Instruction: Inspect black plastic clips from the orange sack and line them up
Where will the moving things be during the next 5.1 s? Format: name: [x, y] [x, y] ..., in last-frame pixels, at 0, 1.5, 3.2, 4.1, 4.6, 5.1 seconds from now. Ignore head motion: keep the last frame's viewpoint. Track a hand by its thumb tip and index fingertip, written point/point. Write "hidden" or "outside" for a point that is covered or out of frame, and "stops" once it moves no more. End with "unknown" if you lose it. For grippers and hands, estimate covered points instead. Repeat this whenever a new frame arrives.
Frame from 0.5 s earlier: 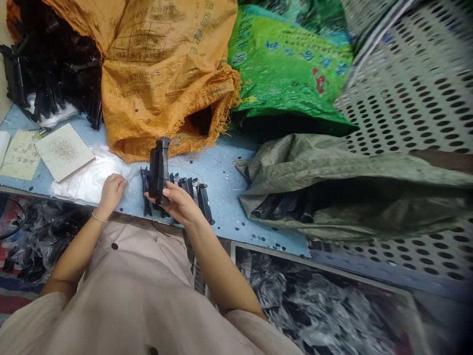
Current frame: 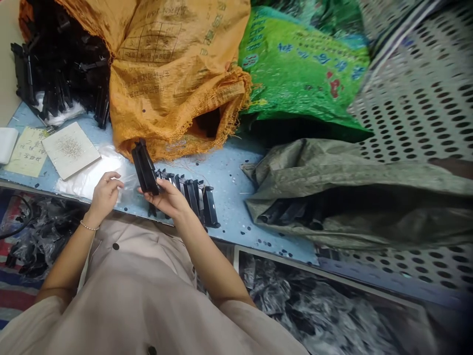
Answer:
black plastic clip pair: [153, 204] [144, 195] hidden hidden hidden hidden
black plastic clip pair: [172, 184] [172, 184] [169, 194] [130, 166] [120, 184] hidden
left hand: [117, 186]/[121, 185] [91, 208]/[93, 204] [58, 239]/[57, 242] [107, 181]/[113, 179] [121, 213]/[131, 193] [44, 248]/[42, 249]
right hand: [154, 179]/[150, 180] [153, 203]/[151, 194] [172, 199]/[176, 190] [131, 177]/[130, 176] [123, 199]/[124, 201] [190, 200]/[193, 198]

